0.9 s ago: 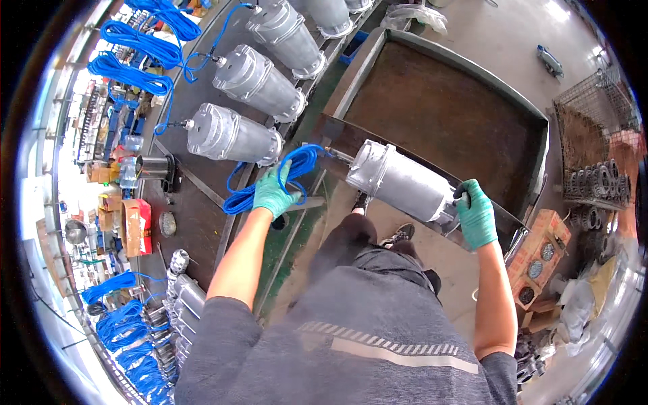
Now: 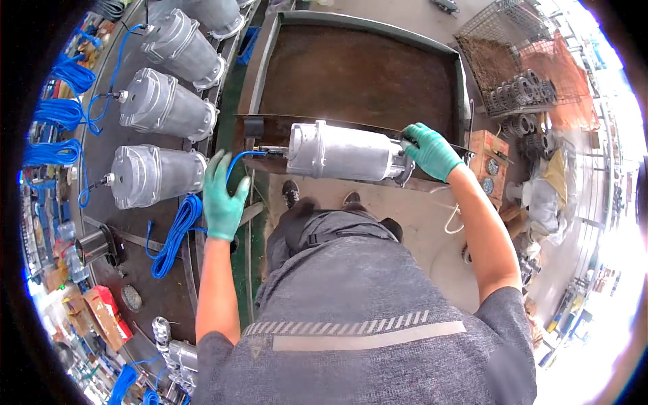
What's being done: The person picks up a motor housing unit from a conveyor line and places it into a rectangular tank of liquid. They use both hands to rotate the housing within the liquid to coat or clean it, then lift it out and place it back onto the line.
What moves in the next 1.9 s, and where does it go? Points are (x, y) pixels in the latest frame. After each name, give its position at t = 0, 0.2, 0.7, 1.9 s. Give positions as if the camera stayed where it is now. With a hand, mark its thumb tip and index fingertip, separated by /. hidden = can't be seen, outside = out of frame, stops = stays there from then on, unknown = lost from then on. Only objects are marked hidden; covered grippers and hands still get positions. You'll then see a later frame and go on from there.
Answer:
left hand: (247, 183)/(229, 156) (268, 163)/(265, 142) (271, 138)/(272, 147) (271, 142)/(272, 135)

